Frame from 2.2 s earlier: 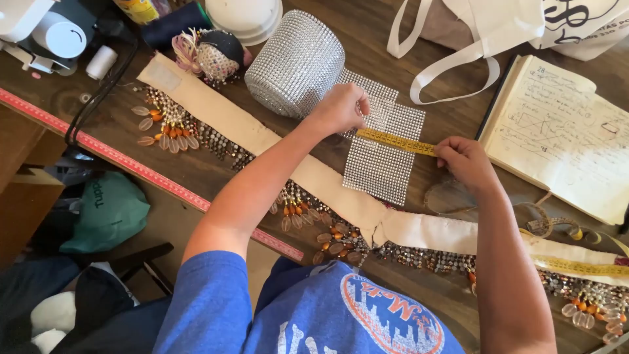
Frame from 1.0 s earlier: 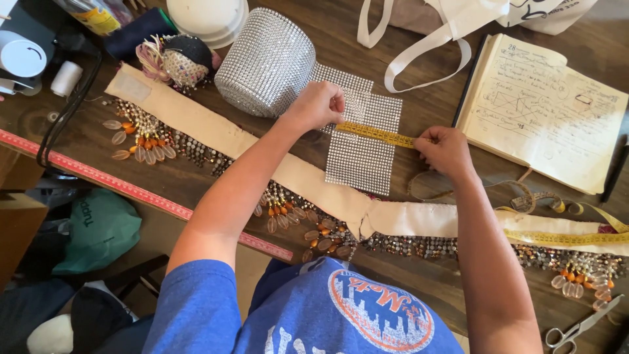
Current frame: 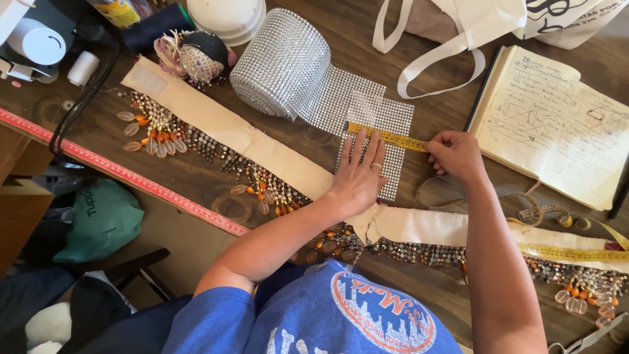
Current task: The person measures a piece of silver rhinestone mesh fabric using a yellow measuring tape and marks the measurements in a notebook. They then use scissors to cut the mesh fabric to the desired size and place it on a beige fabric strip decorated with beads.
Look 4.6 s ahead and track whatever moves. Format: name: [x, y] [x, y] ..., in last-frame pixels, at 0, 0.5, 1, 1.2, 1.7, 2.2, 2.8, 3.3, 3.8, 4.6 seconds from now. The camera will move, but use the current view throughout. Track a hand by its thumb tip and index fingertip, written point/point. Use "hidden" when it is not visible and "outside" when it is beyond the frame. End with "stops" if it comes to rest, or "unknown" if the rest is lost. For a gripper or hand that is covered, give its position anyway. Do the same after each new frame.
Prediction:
left hand: [389, 179]/[383, 144] [389, 180]/[382, 143] [388, 179]/[381, 143] [388, 180]/[381, 142] [388, 179]/[381, 143] [393, 202]/[393, 176] [386, 189]/[390, 183] [381, 181]/[386, 180] [383, 183]/[389, 182] [393, 187]/[394, 181]

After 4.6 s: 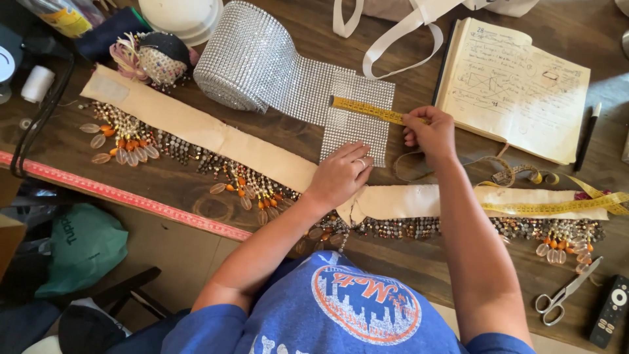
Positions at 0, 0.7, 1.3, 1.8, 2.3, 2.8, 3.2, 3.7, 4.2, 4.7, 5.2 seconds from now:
yellow measuring tape: [378, 112] [474, 188] [476, 192] [477, 192] [476, 191] [475, 191] [473, 193] [464, 189] [464, 185] [463, 188] [469, 187]
cut piece of silver rhinestone mesh: [359, 121] [371, 129] stops
left hand: [373, 167]/[374, 161] [376, 204]/[373, 183] [376, 223]/[374, 188] [374, 222]/[372, 189] [374, 221]/[372, 186] [368, 230]/[356, 213] [367, 227]/[357, 216] [371, 222]/[358, 216] stops
right hand: [404, 117]/[409, 120] [462, 216]/[476, 204] [449, 214]/[474, 207] stops

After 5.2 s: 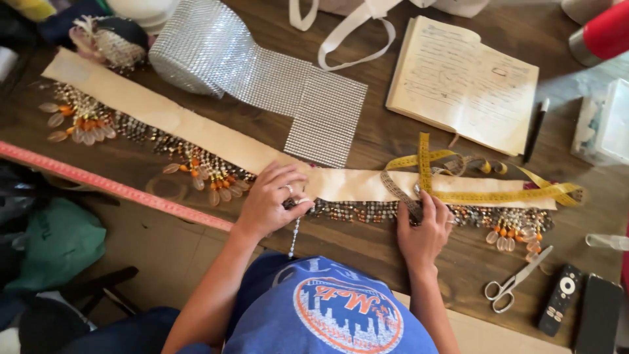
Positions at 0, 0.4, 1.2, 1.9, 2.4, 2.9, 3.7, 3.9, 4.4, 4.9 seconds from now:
yellow measuring tape: [425, 179] [428, 180] [437, 165] [437, 165] [437, 165] [437, 165] hidden hidden hidden hidden
cut piece of silver rhinestone mesh: [326, 117] [326, 117] [325, 179] [228, 228] [196, 202] [191, 219] outside outside [39, 142] [48, 143]
beige fabric strip with beaded fringe: [316, 183] [316, 183] [316, 183] [278, 168] [253, 178] [263, 177] [159, 145] stops
left hand: [314, 200]/[307, 196] [303, 152]/[285, 137] [310, 211]/[299, 210] [60, 73]/[56, 77] [77, 121]/[80, 123] [42, 106]/[30, 98] [7, 131]/[17, 128] outside/[7, 109] [20, 112]/[28, 115] [15, 97]/[22, 95]
right hand: [400, 204]/[422, 192] [402, 206]/[423, 192] [352, 184]/[343, 169] [253, 249]/[272, 212] [224, 211]/[240, 192] [233, 223]/[238, 217] [17, 145]/[43, 129] [63, 136]/[71, 135] [85, 130]/[86, 133] [99, 117]/[101, 123]

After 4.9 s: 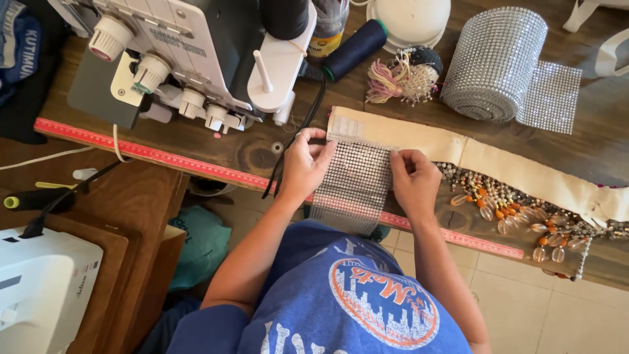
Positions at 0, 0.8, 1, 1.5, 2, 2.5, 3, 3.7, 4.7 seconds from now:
cut piece of silver rhinestone mesh: [354, 185] [352, 180] [357, 182] [353, 182] [350, 182] [350, 184] [349, 184] [342, 176] [355, 162]
left hand: [334, 144]/[324, 138] [334, 138]/[333, 140] [335, 134]/[333, 138] [332, 138]/[330, 141] [331, 138]/[327, 131] [340, 144]/[342, 136] [341, 144]/[340, 135] [344, 137]/[345, 132] [353, 129]/[359, 106]
right hand: [395, 154]/[394, 159] [393, 153]/[394, 162] [400, 144]/[398, 152] [388, 153]/[392, 162] [385, 151]/[388, 162] [384, 151]/[388, 162] [387, 149]/[393, 160] [332, 174]/[361, 144] [380, 157]/[379, 132]

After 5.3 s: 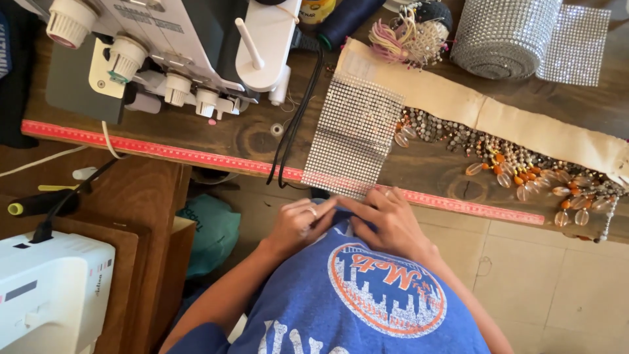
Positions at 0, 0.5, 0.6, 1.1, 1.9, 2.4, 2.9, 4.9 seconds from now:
left hand: [334, 210]/[340, 200] [315, 205]/[319, 196] [313, 204]/[317, 195] [304, 198]/[306, 186] [305, 196]/[310, 182] [331, 207]/[341, 198] [383, 210]/[389, 203] [532, 247]/[525, 199]
right hand: [352, 216]/[341, 199] [334, 215]/[326, 195] [330, 215]/[324, 195] [333, 212]/[327, 191] [389, 201]/[384, 188] [390, 200]/[385, 186] [508, 173]/[509, 179] [592, 210]/[582, 197]

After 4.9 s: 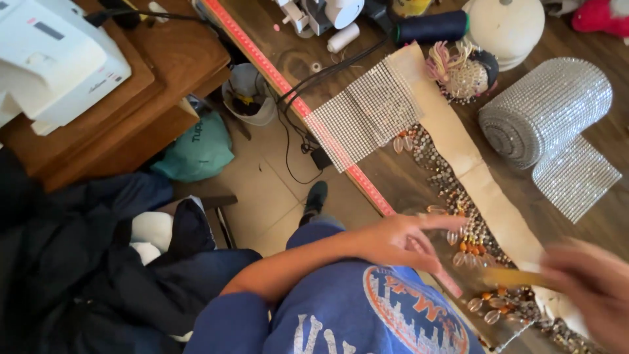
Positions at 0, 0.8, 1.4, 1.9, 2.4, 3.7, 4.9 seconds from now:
yellow measuring tape: [516, 278] [479, 219] [593, 343] [480, 256] [377, 165] [334, 86] [338, 81]
left hand: [435, 262]/[456, 229] [396, 222]/[393, 232] [449, 301]/[446, 301] [420, 241]/[424, 236] [347, 170]/[338, 165] [300, 119]/[298, 110] [303, 117]/[299, 111]
right hand: [501, 274]/[500, 257] [485, 220]/[488, 207] [596, 331]/[595, 315] [475, 235]/[479, 204] [403, 155]/[405, 150] [386, 70]/[387, 61] [393, 59]/[388, 58]

